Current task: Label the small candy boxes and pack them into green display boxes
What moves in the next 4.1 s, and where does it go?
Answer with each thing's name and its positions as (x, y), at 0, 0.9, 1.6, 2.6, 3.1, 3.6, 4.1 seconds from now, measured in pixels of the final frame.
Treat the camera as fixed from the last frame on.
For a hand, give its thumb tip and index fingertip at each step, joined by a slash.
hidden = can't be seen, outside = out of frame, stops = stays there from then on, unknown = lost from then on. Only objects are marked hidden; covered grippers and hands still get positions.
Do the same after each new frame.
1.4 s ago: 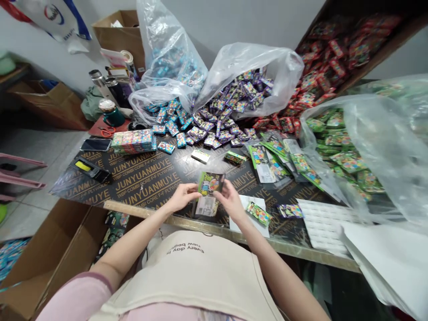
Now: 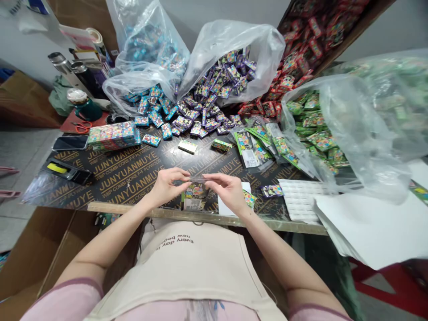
green display pouch: (197, 179) (165, 184) (160, 183) (169, 179) (167, 185) stops
blue candy boxes: (151, 140) (148, 138) (186, 179) hidden hidden hidden hidden
purple candy boxes: hidden hidden hidden hidden (203, 128) (182, 170) (196, 176)
left hand: (190, 181)/(190, 182) (139, 176)/(136, 173) (185, 187)/(184, 162) (179, 190)/(180, 158) (182, 196)/(183, 170) (187, 165)/(187, 170) (176, 195)/(180, 166)
right hand: (205, 182)/(203, 178) (152, 147)/(151, 134) (192, 191)/(189, 168) (189, 180)/(188, 163) (197, 131)/(193, 126) (187, 185)/(193, 159) (197, 185)/(194, 167)

